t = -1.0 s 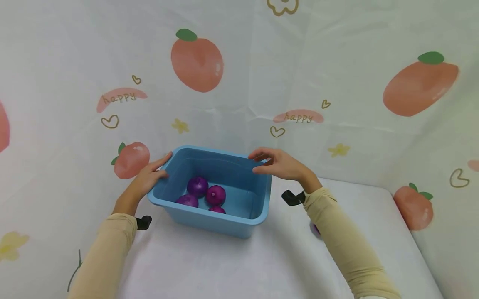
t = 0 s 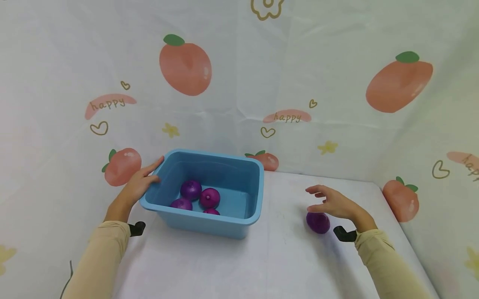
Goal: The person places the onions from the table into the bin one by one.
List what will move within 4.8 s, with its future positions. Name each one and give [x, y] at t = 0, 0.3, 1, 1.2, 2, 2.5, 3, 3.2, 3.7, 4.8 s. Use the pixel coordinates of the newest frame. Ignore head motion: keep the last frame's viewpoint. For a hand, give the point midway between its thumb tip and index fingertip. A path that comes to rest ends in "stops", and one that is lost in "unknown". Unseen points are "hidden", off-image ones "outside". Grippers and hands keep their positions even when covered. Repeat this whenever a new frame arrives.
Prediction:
purple onion: [318, 222] [318, 222] [314, 221] [314, 219] [300, 191] [281, 171] [252, 162] [239, 163] [224, 173] [211, 177]
right hand: [306, 200] [308, 210] [303, 220] [305, 222] [295, 191] [276, 171] [247, 160] [233, 161] [217, 173] [204, 176]

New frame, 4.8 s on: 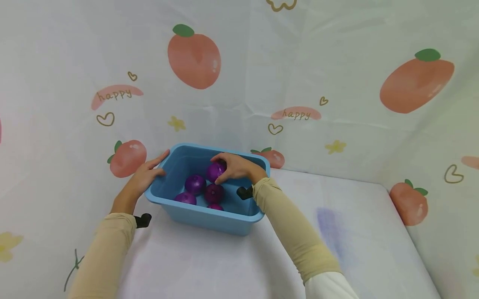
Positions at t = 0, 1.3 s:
purple onion: [217, 173] [235, 192]
right hand: [210, 172] [219, 178]

